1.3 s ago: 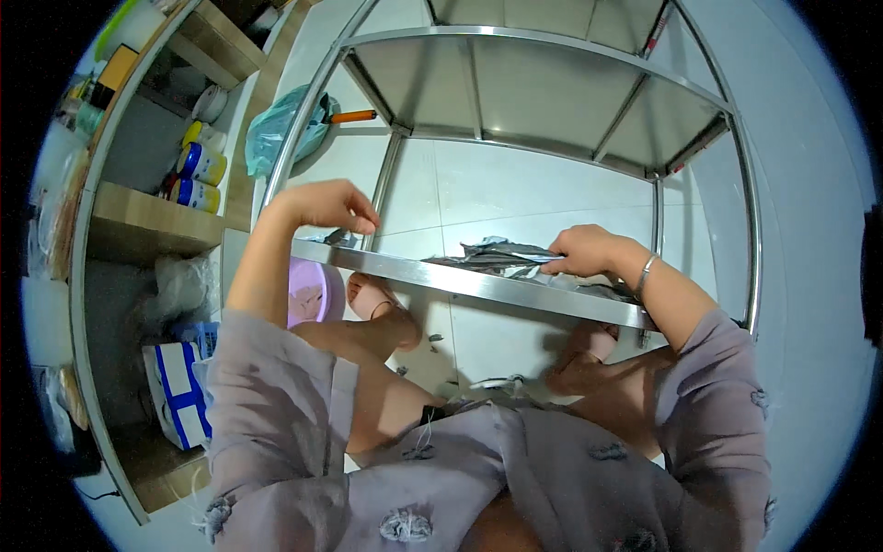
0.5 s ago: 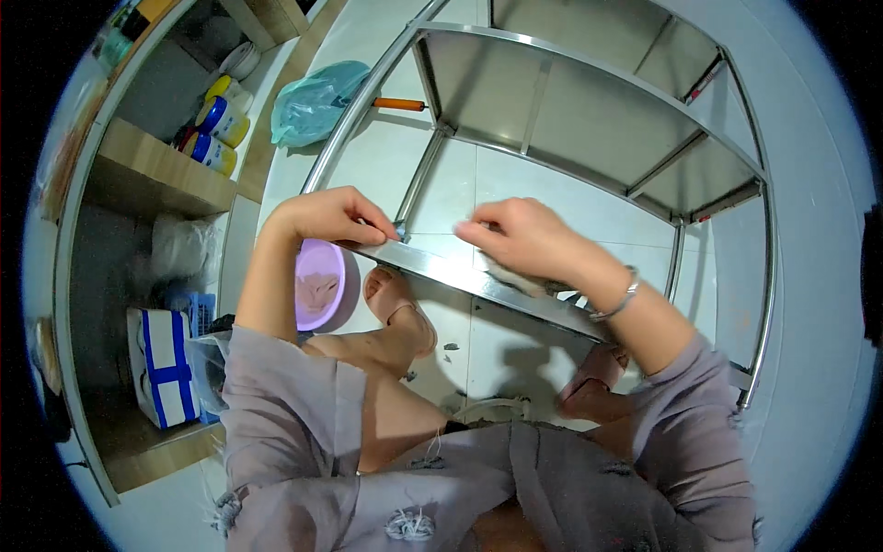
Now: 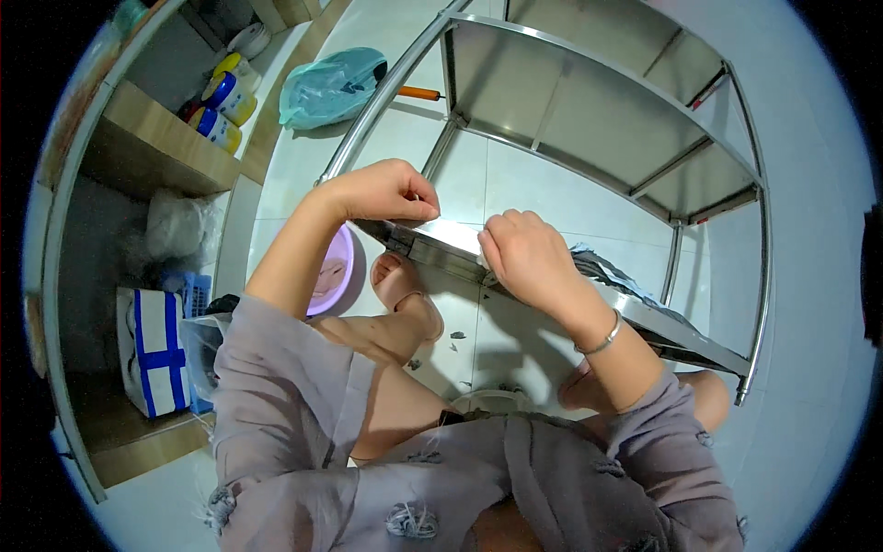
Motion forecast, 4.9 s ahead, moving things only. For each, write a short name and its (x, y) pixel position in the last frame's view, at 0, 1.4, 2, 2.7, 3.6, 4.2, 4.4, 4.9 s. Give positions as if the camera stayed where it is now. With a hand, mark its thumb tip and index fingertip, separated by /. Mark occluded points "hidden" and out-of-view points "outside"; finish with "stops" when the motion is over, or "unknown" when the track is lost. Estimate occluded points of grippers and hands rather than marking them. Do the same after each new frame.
crumpled gray cleaning rag: hidden (487, 218) (494, 237) (417, 207) (456, 215) (467, 214) stops
left hand: (429, 219)/(428, 218) (435, 214)/(440, 209) (425, 211)/(429, 209) (414, 196)/(416, 194) (420, 210)/(422, 206) stops
right hand: (485, 241)/(496, 236) (485, 171)/(481, 178) (495, 256)/(501, 233) (416, 218)/(440, 208) (447, 228)/(454, 223) (442, 213)/(458, 216) (436, 213)/(456, 210) (443, 207)/(458, 216)

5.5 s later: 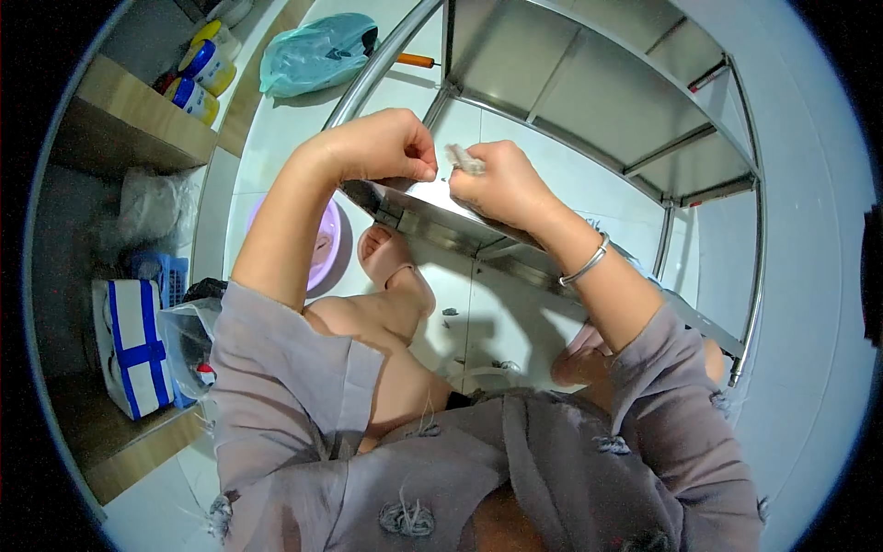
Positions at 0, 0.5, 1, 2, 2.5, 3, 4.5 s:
crumpled gray cleaning rag: (468, 163) (470, 166) (475, 175) (521, 191) (521, 194) (518, 191) (513, 200)
left hand: (429, 178)/(424, 174) (431, 180)/(426, 177) (421, 184)/(422, 182) (446, 189)/(452, 184) (451, 176)/(448, 178) (441, 186)/(444, 181) (464, 200)/(466, 201)
right hand: (457, 180)/(467, 178) (458, 184)/(475, 183) (457, 189)/(448, 182) (512, 196)/(512, 193) (511, 195)/(511, 194) (508, 193)/(511, 197) (504, 217)/(513, 205)

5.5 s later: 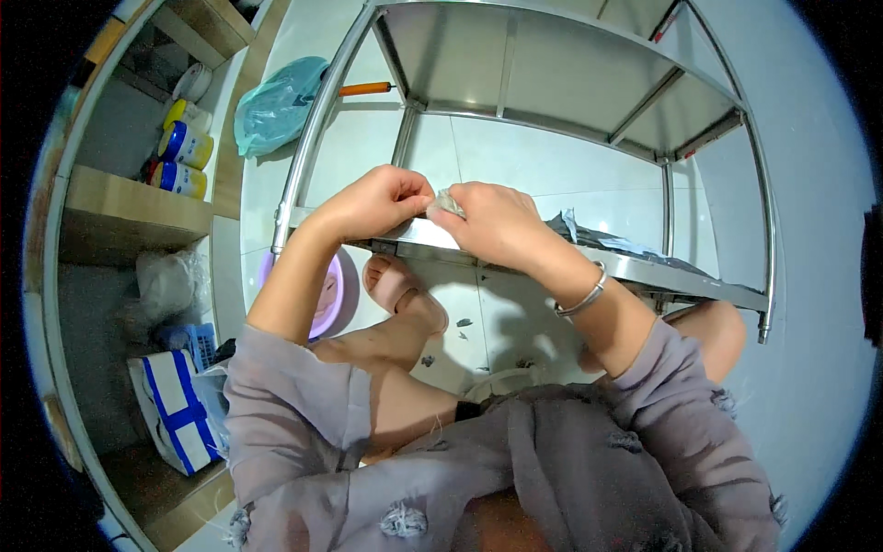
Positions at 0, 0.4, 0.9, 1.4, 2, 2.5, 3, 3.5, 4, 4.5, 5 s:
crumpled gray cleaning rag: (446, 206) (449, 204) (431, 201) (424, 194) (397, 196) (461, 208) (462, 208) (528, 188) (500, 211) stops
left hand: (427, 203)/(423, 212) (426, 193)/(427, 199) (399, 187)/(402, 194) (402, 185)/(402, 191) (392, 165)/(397, 174) (413, 201)/(415, 210) (418, 220)/(419, 219) (426, 214)/(415, 217) (424, 226)/(425, 218) (436, 215)/(429, 216) (442, 224)/(444, 219)
right hand: (436, 221)/(457, 213) (436, 216)/(450, 220) (414, 213)/(431, 215) (405, 198)/(415, 207) (383, 210)/(404, 200) (445, 225)/(465, 222) (443, 229)/(458, 223) (509, 178)/(518, 194) (489, 204)/(510, 219) (496, 202)/(485, 201) (493, 207)/(497, 215)

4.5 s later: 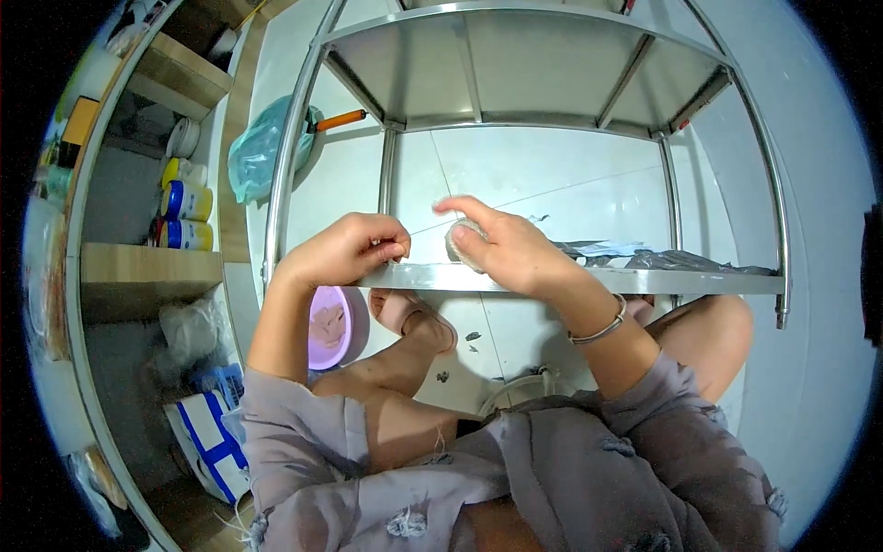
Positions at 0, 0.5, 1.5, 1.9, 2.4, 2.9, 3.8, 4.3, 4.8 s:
crumpled gray cleaning rag: (464, 240) (469, 243) (474, 256) (478, 255) (478, 262) (426, 256) (417, 253) (418, 250) (410, 254)
left hand: (402, 253)/(398, 254) (409, 261)/(412, 255) (426, 258)/(429, 251) (436, 265)/(430, 260) (422, 252)/(424, 255) (355, 246)/(360, 251) (365, 242)/(369, 245) stops
right hand: (455, 233)/(450, 229) (452, 238)/(465, 241) (458, 235)/(460, 237) (459, 240)/(457, 245) (444, 263)/(452, 257) (390, 264)/(400, 256) (376, 260)/(396, 253) (382, 254)/(397, 245) (374, 254)/(387, 249)

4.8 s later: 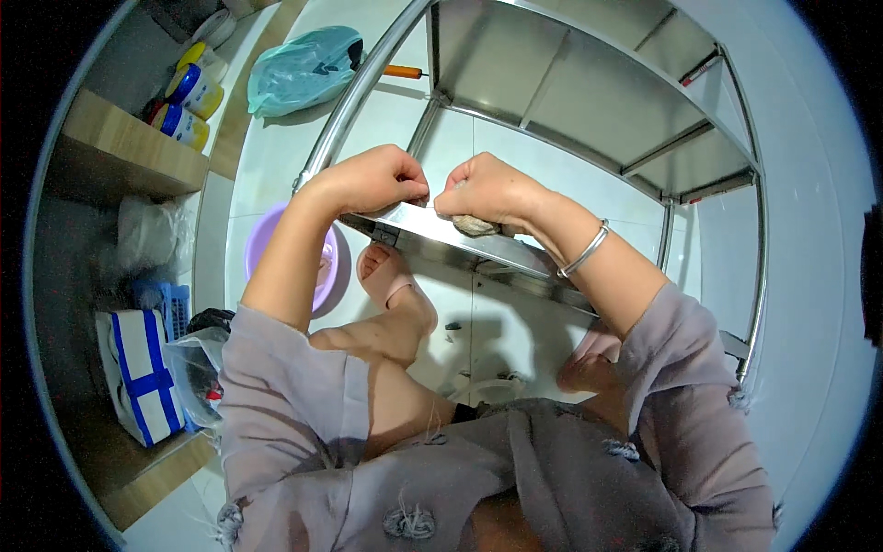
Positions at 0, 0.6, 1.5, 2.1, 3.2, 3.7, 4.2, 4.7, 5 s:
left hand: (425, 193)/(420, 197) (422, 192)/(417, 197) (542, 261)/(536, 253) (632, 299)/(624, 292) (679, 315)/(675, 317) (679, 312)/(677, 315) (682, 314)/(678, 313) (661, 306)/(638, 300) (595, 279)/(588, 270)
right hand: (440, 211)/(450, 211) (446, 211)/(448, 212) (684, 305)/(683, 302) (718, 322)/(717, 319) (711, 313)/(711, 312) (711, 307)/(709, 306) (713, 307)/(709, 307) (713, 308)/(713, 307) (626, 278)/(633, 274)

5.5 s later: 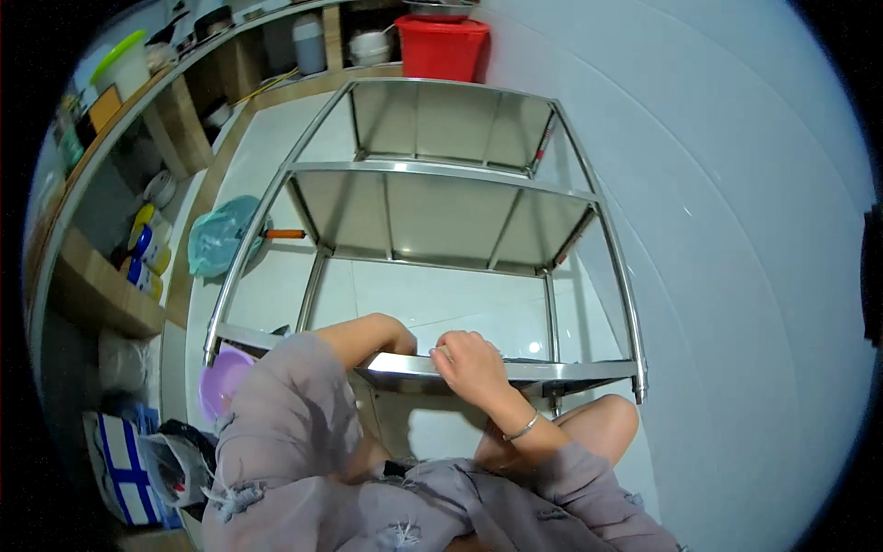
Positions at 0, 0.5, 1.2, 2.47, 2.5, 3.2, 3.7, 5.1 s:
gray and blue protective plastic film: (452, 350) (431, 346) (407, 365) (391, 353) (391, 353) (392, 360) (391, 370) (394, 371)
left hand: (402, 370)/(405, 368) (414, 360)/(409, 351) (388, 363)/(385, 359) (368, 358)/(363, 354) (370, 360)/(363, 356) (386, 372)/(365, 372) (374, 366)/(367, 362) (369, 366)/(368, 361)
right hand: (437, 354)/(445, 348) (438, 353)/(448, 347) (399, 370)/(412, 360) (402, 354)/(414, 347) (403, 354)/(414, 347) (405, 347)/(412, 342) (384, 368)/(407, 370) (393, 371)/(414, 369)

